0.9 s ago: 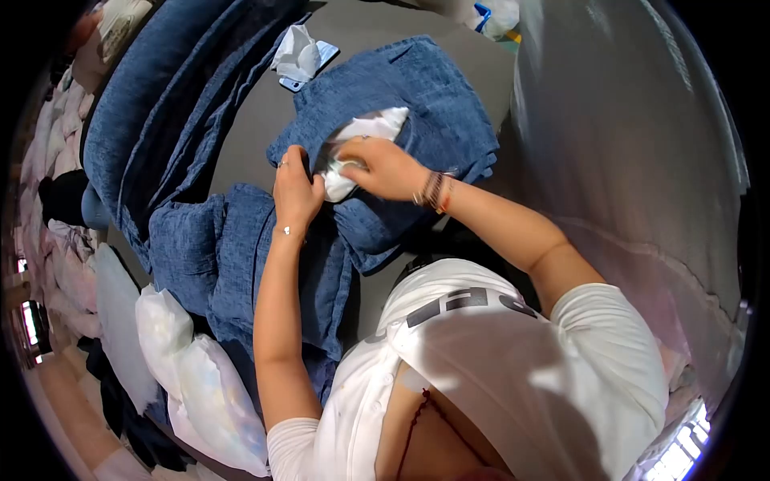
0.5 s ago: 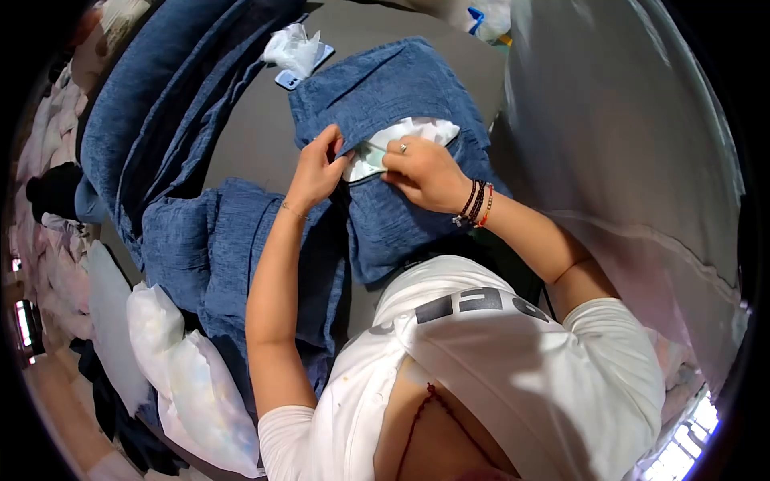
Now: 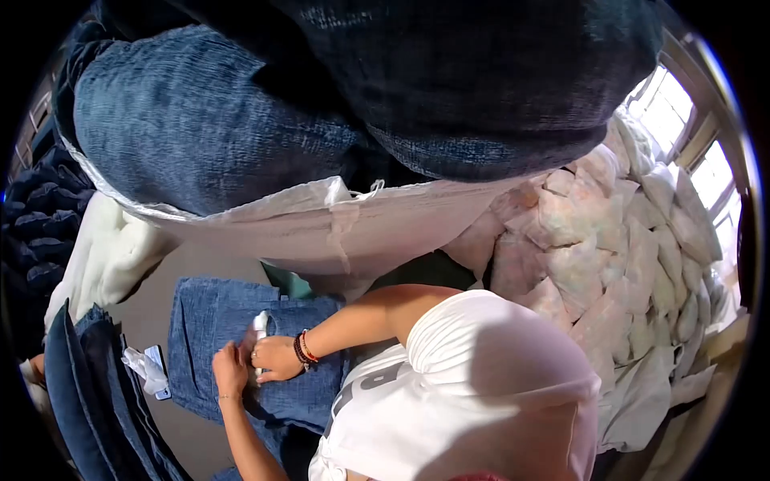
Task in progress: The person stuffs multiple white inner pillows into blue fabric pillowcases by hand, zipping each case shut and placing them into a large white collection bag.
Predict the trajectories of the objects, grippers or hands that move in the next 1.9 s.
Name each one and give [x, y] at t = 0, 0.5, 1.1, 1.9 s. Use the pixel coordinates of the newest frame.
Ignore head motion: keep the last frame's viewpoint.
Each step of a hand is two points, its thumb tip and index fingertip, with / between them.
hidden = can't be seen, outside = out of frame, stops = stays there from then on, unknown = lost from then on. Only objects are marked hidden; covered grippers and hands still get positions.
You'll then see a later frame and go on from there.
blue fabric pillowcase: [286, 367] [284, 360] [296, 350] [282, 359]
white inner pillow: [256, 346] [256, 357] [256, 372] [244, 380]
left hand: [250, 343]/[243, 354] [261, 366]/[268, 382] [254, 420]/[248, 421] [250, 430]/[260, 434]
right hand: [274, 376]/[275, 363] [274, 388]/[280, 383] [286, 431]/[277, 425] [280, 438]/[274, 431]

